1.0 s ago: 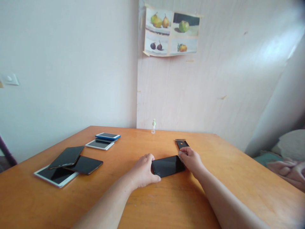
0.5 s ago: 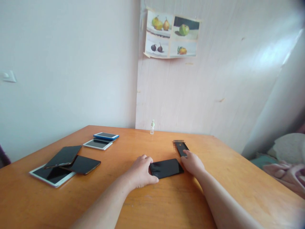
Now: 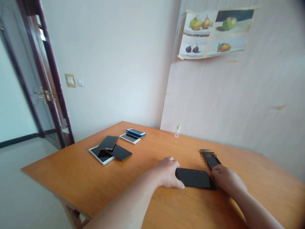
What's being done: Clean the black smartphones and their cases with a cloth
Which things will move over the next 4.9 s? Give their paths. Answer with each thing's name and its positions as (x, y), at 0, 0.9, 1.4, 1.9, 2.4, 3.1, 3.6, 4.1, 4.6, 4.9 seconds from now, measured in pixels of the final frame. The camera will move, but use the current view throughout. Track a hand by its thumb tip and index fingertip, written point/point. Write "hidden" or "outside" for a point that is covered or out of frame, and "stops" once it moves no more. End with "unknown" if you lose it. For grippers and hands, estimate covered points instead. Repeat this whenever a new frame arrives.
black smartphone: (195, 179) (182, 177) (182, 177) (192, 172) (195, 173) (199, 171) (196, 174) (200, 166) (193, 168) (193, 167)
black phone case: (213, 162) (179, 155) (172, 152) (168, 151) (166, 152) (167, 157) (181, 177) (184, 179) stops
left hand: (185, 191)/(180, 171) (171, 150)/(168, 154) (163, 147)/(162, 150) (159, 147)/(159, 150) (158, 148)/(157, 151) (159, 153)/(157, 148) (167, 164)/(164, 164) (176, 146)/(178, 150) (177, 147)/(175, 155) (175, 146)/(174, 155)
right hand: (214, 173)/(213, 174) (191, 172)/(187, 171) (206, 174)/(203, 158) (197, 182)/(198, 167) (194, 181)/(199, 167) (202, 169)/(198, 165) (199, 166)/(195, 165) (199, 165)/(203, 171) (202, 162)/(193, 169) (201, 164)/(193, 164)

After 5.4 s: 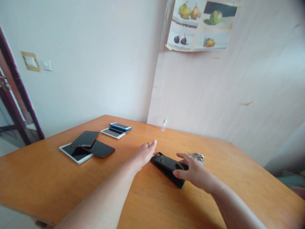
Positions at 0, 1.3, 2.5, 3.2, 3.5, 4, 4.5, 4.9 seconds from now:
black smartphone: (172, 165) (169, 162) (171, 164) (171, 163) (170, 163) (170, 164) (169, 164) (170, 158)
black phone case: (168, 173) (168, 167) (172, 169) (174, 168) (173, 169) (171, 169) (169, 168) (170, 163)
left hand: (157, 141)/(157, 150) (157, 156)/(158, 153) (157, 160)/(159, 152) (159, 161)/(161, 154) (159, 161)/(161, 154) (152, 153)/(154, 151) (153, 155)/(156, 153) (155, 150)/(156, 151)
right hand: (176, 172)/(176, 155) (174, 172)/(175, 152) (189, 161)/(188, 160) (187, 170)/(187, 166) (187, 170)/(187, 166) (181, 166)/(183, 160) (176, 176)/(175, 157) (176, 168)/(177, 151)

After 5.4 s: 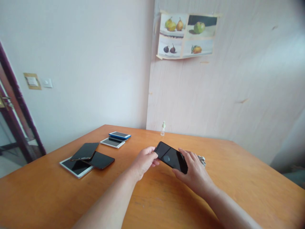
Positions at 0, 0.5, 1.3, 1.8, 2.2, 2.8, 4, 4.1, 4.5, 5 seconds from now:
black smartphone: (171, 157) (171, 155) (170, 151) (168, 152) (169, 156) hidden hidden hidden (225, 155) (223, 157)
black phone case: (170, 162) (170, 160) (169, 156) (167, 157) (168, 161) (179, 152) hidden hidden (224, 156) (223, 159)
left hand: (158, 155)/(161, 154) (158, 154)/(160, 151) (156, 151)/(156, 146) (156, 152)/(156, 146) (157, 152)/(158, 150) (160, 147)/(160, 147) (164, 170)/(164, 167) stops
right hand: (177, 169)/(179, 149) (176, 168)/(180, 148) (184, 155)/(186, 161) (174, 170)/(181, 147) (172, 172)/(176, 153) (190, 152)/(173, 164) unknown

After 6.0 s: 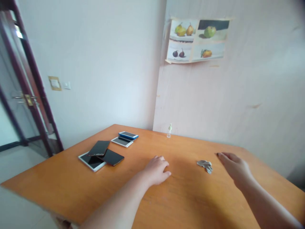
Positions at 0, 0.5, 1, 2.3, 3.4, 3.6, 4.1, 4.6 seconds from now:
black smartphone with metallic edge: (99, 148) (99, 148) (99, 148) (100, 150) (160, 148) (180, 156) (185, 164) (175, 166)
left hand: (171, 174)/(170, 170) (171, 173)/(169, 168) (160, 154)/(157, 152) (110, 155)/(94, 146) (164, 157)/(151, 143) (185, 168)/(172, 149) (186, 161)/(172, 151) (169, 146)/(172, 153)

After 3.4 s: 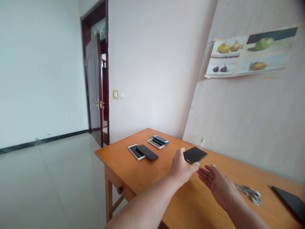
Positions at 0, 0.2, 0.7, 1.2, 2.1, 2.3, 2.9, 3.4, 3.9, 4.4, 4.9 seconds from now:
black smartphone with metallic edge: (194, 155) (216, 168) (222, 179) (210, 177) (215, 180) (214, 179) (214, 180) (213, 180) (210, 179) (222, 180) (220, 182)
transparent phone case: hidden hidden hidden hidden hidden hidden (220, 168) (217, 179) (212, 178) (198, 172) (197, 165)
left hand: (198, 164)/(185, 149) (222, 182)/(206, 159) (223, 176)/(206, 163) (205, 156)/(207, 164) (210, 159)/(206, 168) (209, 159)/(206, 167) (208, 158)/(207, 166) (207, 157)/(206, 164) (204, 157)/(206, 162) (190, 151)/(192, 156) (195, 154)/(191, 152)
right hand: (209, 167)/(205, 167) (223, 173)/(221, 170) (230, 178)/(228, 179) (221, 174)/(214, 177) unknown

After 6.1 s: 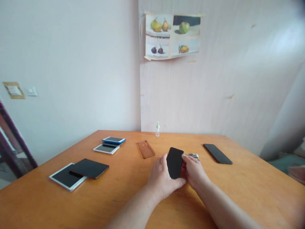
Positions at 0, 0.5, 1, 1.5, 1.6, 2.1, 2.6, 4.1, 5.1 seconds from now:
black smartphone with metallic edge: (174, 163) (171, 160) (169, 162) (169, 163) (169, 164) (171, 165) (169, 168) stops
small grey cloth: (193, 156) (193, 156) (193, 156) (191, 156) (190, 157) (186, 159) (176, 163) (165, 165) (170, 162)
left hand: (183, 180)/(169, 155) (172, 175)/(165, 157) (167, 173)/(163, 161) (168, 175)/(163, 162) (168, 175)/(163, 162) (172, 177)/(165, 163) (163, 165)/(159, 158) (168, 179)/(161, 152) (169, 181)/(158, 150)
right hand: (181, 154)/(182, 158) (179, 154)/(180, 158) (204, 146)/(201, 150) (193, 154)/(194, 153) (192, 156)/(193, 157) (188, 157)/(189, 158) (180, 160)/(176, 160) (169, 169)/(164, 165) (171, 165)/(168, 159)

